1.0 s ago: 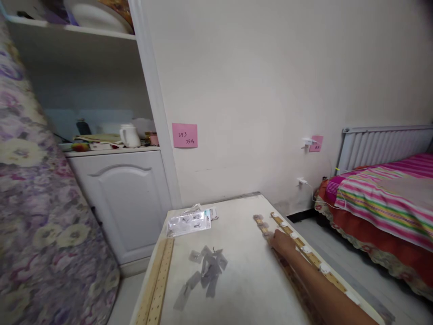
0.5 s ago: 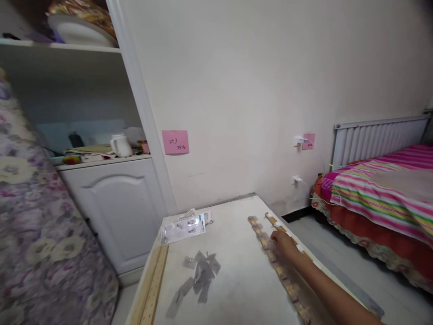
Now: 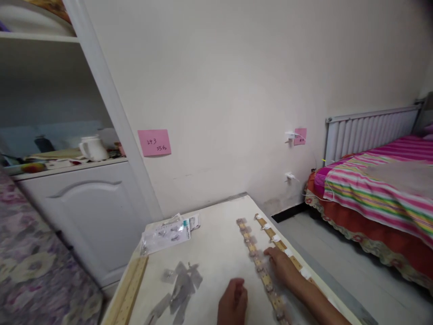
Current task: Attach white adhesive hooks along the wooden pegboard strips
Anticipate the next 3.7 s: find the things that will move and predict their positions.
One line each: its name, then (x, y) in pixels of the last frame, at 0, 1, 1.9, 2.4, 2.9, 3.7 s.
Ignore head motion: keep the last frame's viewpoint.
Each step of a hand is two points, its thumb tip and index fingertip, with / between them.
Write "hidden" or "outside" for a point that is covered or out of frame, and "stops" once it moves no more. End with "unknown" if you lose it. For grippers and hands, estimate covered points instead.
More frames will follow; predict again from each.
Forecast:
right hand: (274, 259)/(264, 254) (266, 256)/(259, 254) (264, 255)/(255, 251) (264, 257)/(255, 251) (266, 259)/(256, 251) (271, 263)/(266, 266)

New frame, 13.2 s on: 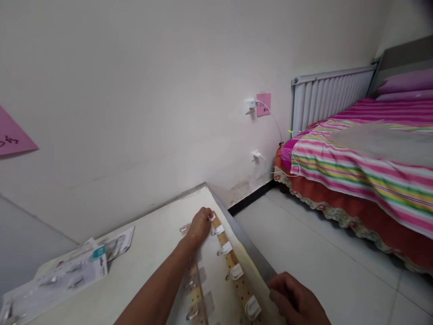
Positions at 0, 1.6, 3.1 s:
left hand: (208, 220)/(212, 219) (214, 215)/(214, 216) (160, 267)/(165, 256)

